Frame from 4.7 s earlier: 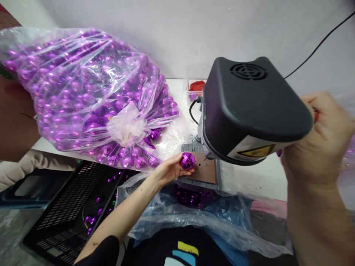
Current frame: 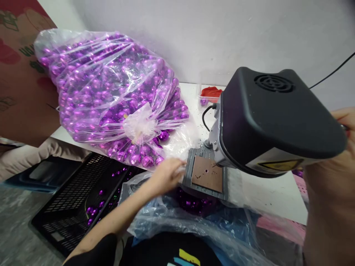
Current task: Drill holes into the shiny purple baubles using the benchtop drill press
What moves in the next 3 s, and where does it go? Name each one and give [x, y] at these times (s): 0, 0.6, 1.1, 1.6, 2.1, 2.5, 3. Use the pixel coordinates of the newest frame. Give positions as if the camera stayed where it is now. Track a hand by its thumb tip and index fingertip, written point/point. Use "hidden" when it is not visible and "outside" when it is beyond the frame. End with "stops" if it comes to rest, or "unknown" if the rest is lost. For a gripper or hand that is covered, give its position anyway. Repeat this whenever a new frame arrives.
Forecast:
shiny purple bauble: [164, 136] [186, 153] [192, 164] [202, 167] [208, 169] stops
left hand: [185, 171]/[190, 166] [185, 154]/[188, 144] [190, 158]/[194, 156] [208, 172]/[204, 161] [213, 176]/[211, 164] [217, 179]/[216, 166] [218, 180]/[212, 167]
right hand: [307, 125]/[300, 126] [313, 115]/[299, 127] [314, 113]/[299, 125] [317, 112]/[302, 125] [322, 111]/[302, 124] [313, 116]/[301, 128] unknown

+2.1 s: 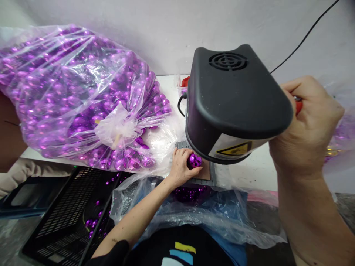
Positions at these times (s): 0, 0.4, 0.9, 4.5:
left hand: [200, 166]/[197, 155] [204, 168]/[201, 156] [204, 169]/[198, 158] [172, 156]/[170, 141]
right hand: [274, 86]/[262, 103] [268, 93]/[262, 107] unknown

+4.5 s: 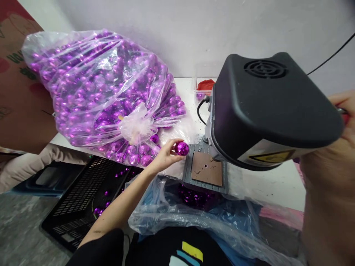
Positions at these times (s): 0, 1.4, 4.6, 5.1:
shiny purple bauble: [182, 149] [207, 165] hidden hidden
left hand: [185, 157]/[184, 142] [213, 172]/[209, 160] [189, 210]/[205, 191] [170, 128]/[173, 123]

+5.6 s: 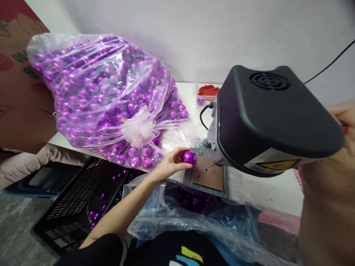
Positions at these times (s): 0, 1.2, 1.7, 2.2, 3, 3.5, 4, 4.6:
shiny purple bauble: [189, 158] [209, 169] [210, 169] [210, 168] [209, 168] [209, 169] [210, 169] hidden
red drill press feed handle: [344, 129] [342, 128] [344, 128] [301, 202] [282, 205] [256, 193] [342, 156] [333, 126]
left hand: [191, 165]/[190, 149] [213, 175]/[210, 162] [214, 176]/[213, 162] [215, 177]/[212, 162] [215, 178]/[212, 161] [215, 177]/[211, 161] [214, 176]/[212, 162] [193, 219]/[205, 197]
right hand: [307, 115]/[297, 120] [304, 112]/[297, 123] [310, 114]/[298, 122] [272, 189]/[279, 187] [268, 193]/[261, 188] [246, 181]/[245, 181] [307, 154]/[294, 153] [242, 202]/[238, 192]

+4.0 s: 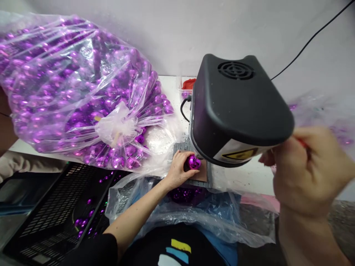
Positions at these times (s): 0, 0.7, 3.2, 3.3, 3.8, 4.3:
red drill press feed handle: [297, 142] [290, 115] hidden hidden hidden hidden
left hand: [199, 169]/[196, 156] [180, 212]/[191, 191] [95, 102]/[93, 100] [111, 107]/[110, 107] [112, 102]/[118, 102] [97, 105]/[97, 99]
right hand: [270, 142]/[262, 142] [218, 193]/[215, 184] [140, 141]/[146, 135] [138, 134]/[144, 129] [125, 136]/[130, 125] [136, 164]/[130, 155]

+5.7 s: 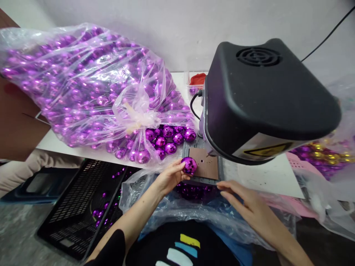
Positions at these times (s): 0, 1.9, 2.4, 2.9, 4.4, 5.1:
shiny purple bauble: [189, 166] [203, 159] [203, 160] [203, 160] hidden hidden
shiny purple bauble: [170, 149] [170, 149] [170, 149] [170, 149] [170, 147] [188, 157]
red drill press feed handle: hidden hidden [279, 191] [270, 191] hidden hidden
left hand: [187, 164]/[191, 161] [210, 168]/[205, 153] [210, 168]/[207, 153] [211, 168]/[207, 155] [175, 149]/[173, 140] [184, 154]/[189, 148]

